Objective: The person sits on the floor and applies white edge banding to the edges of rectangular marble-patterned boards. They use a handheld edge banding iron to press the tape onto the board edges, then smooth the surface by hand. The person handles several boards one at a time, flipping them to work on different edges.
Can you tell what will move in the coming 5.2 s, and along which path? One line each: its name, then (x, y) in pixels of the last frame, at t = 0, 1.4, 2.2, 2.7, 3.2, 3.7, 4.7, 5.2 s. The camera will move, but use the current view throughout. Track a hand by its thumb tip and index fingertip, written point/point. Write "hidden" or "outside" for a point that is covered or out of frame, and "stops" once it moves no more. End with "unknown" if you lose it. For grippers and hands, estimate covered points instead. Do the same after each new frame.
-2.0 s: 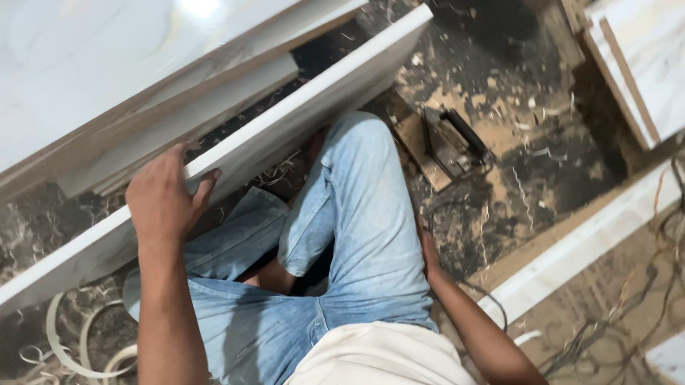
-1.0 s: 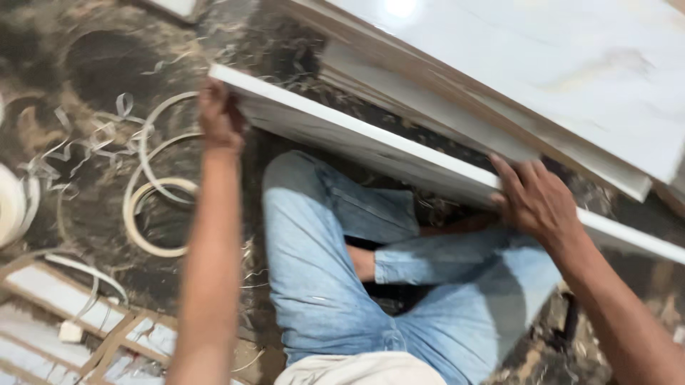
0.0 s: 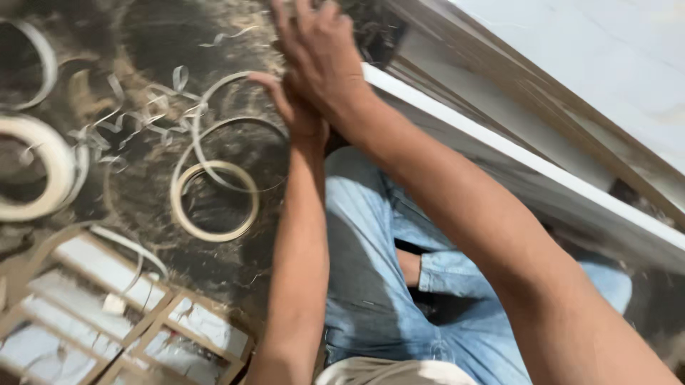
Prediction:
narrow marble-patterned board: (492, 166) (496, 163) (492, 187) (505, 207) (504, 205) (519, 214) (510, 204) (496, 205)
left hand: (248, 76)/(309, 35) (266, 70)/(299, 39) (443, 159)/(445, 132) (494, 203)/(496, 186) (506, 215)/(511, 196) (514, 221)/(522, 204) (524, 223)/(529, 202) (582, 249)/(591, 233)
right hand: (299, 46)/outside (281, 44)/outside (538, 170)/(550, 157) (586, 260)/(651, 209) (605, 260)/(660, 217) (619, 272)/(680, 233) (531, 221)/(558, 194) (596, 309)/(592, 304)

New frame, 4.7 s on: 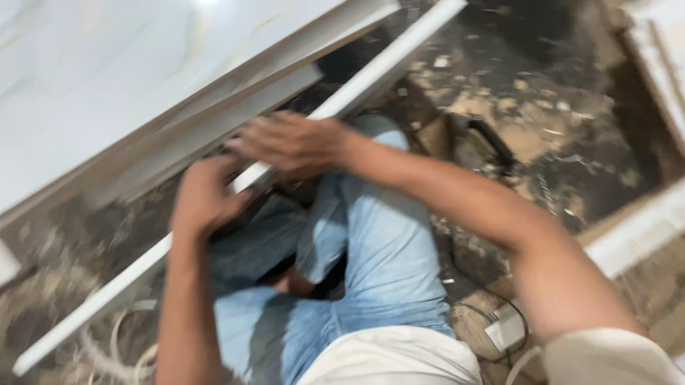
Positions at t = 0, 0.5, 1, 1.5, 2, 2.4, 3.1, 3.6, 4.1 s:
narrow marble-patterned board: (257, 176) (252, 189) (193, 4) (209, 299) (288, 265) (288, 265) (288, 265) (288, 265) (301, 269)
small sanding block: hidden (393, 188) (344, 227) outside (370, 354) (427, 353) stops
left hand: (254, 192)/(243, 175) (315, 145)/(301, 131) outside (53, 350)/(49, 293) outside/(261, 384) (287, 354)/(277, 340) (275, 286)/(267, 277) (241, 294)/(232, 286) (237, 236)/(213, 222)
right hand: (279, 167)/(252, 142) (414, 137)/(412, 134) (333, 149)/(328, 111) (348, 264)/(355, 260) (375, 238)/(384, 233) (535, 223)/(531, 229) (413, 214)/(404, 217) (423, 229)/(408, 228) (664, 154)/(644, 154)

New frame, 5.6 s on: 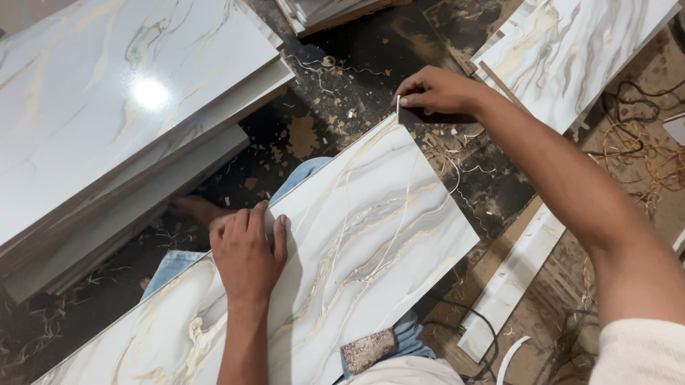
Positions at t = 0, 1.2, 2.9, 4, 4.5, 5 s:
narrow marble-patterned board: (273, 294) (218, 370) (227, 343) (255, 324) (251, 331) (236, 340)
small sanding block: (368, 351) (368, 351) (368, 351) (368, 351) (368, 351) (383, 245)
flat dark scraper blade: (444, 115) (332, 130) outside hidden hidden hidden
left hand: (281, 217)/(263, 202) (216, 265)/(202, 258) outside (174, 322)/(166, 301) (271, 223)/(260, 225) (240, 223)/(230, 226)
right hand: (400, 101)/(394, 103) (299, 185)/(302, 173) outside/(1, 312) (455, 231)/(453, 237) (400, 381)/(401, 357) (395, 232)/(387, 203)

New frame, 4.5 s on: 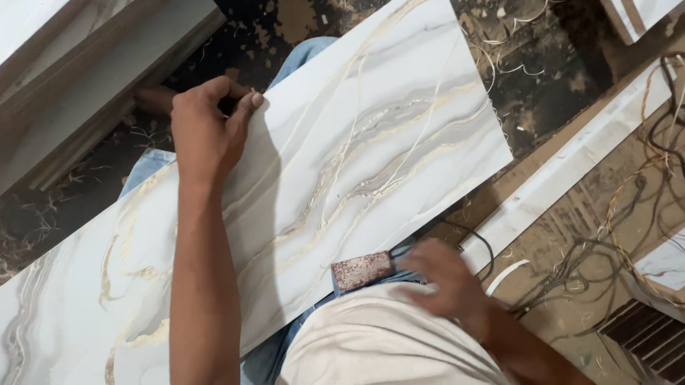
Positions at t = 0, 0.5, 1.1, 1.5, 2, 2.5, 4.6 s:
narrow marble-patterned board: (241, 225) (224, 232) (220, 224) (211, 221) (210, 217) (212, 222) (277, 163)
small sanding block: (361, 271) (421, 111) hidden hidden hidden hidden hidden
left hand: (256, 98)/(242, 101) (214, 95)/(201, 99) (299, 246)/(268, 218) (301, 247)/(265, 220) (299, 252)/(260, 226) (301, 256)/(261, 228) (340, 241)/(283, 215)
right hand: (401, 284)/(404, 263) (417, 120)/(411, 79) (251, 72)/(260, 67) outside outside (239, 91)/(254, 76) outside

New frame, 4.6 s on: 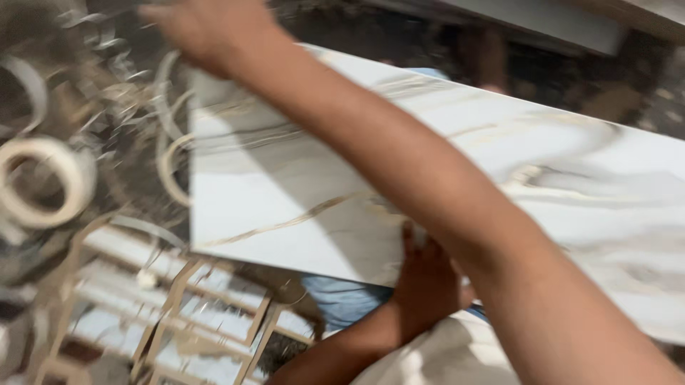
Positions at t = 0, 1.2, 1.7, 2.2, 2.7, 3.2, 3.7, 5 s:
narrow marble-patterned board: (487, 182) (455, 178) (457, 173) (495, 182) (506, 188) (494, 189) (467, 185) (427, 158)
flat dark scraper blade: hidden hidden hidden hidden hidden outside outside (547, 106)
left hand: (489, 285)/(472, 224) (429, 261)/(413, 208) (492, 109)/(493, 97) outside outside (588, 132)/(575, 126) (424, 190)/(421, 179) (431, 205)/(428, 188)
right hand: (160, 25)/(156, 14) (640, 140)/(645, 122) outside (529, 298)/(545, 296) (552, 294)/(559, 294) outside outside (526, 23)/(527, 43)

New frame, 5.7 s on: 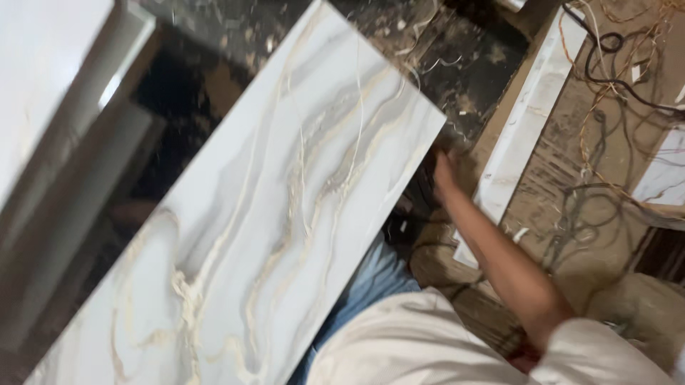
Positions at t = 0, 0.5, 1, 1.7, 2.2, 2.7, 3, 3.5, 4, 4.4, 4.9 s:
narrow marble-patterned board: (276, 184) (347, 99) outside outside outside stops
wide marble-patterned board: (37, 70) (37, 70) (37, 70) (37, 70) (37, 70) outside outside (116, 187) (165, 205) (186, 200) (113, 282)
small sanding block: hidden hidden (416, 182) (399, 192) hidden hidden hidden hidden hidden hidden hidden
flat dark scraper blade: (425, 187) (429, 176) (434, 164) (434, 164) hidden hidden hidden hidden hidden hidden hidden
loose white edge banding strip: outside outside outside outside outside outside outside outside outside outside (42, 343)
right hand: (423, 130)/(416, 128) outside (498, 31)/(503, 27) outside (174, 71)/(139, 26) (61, 142)/outside (168, 98)/(89, 74) (224, 72)/(185, 45) (218, 88)/(207, 71) (204, 118)/(203, 94) (134, 201)/(121, 170)

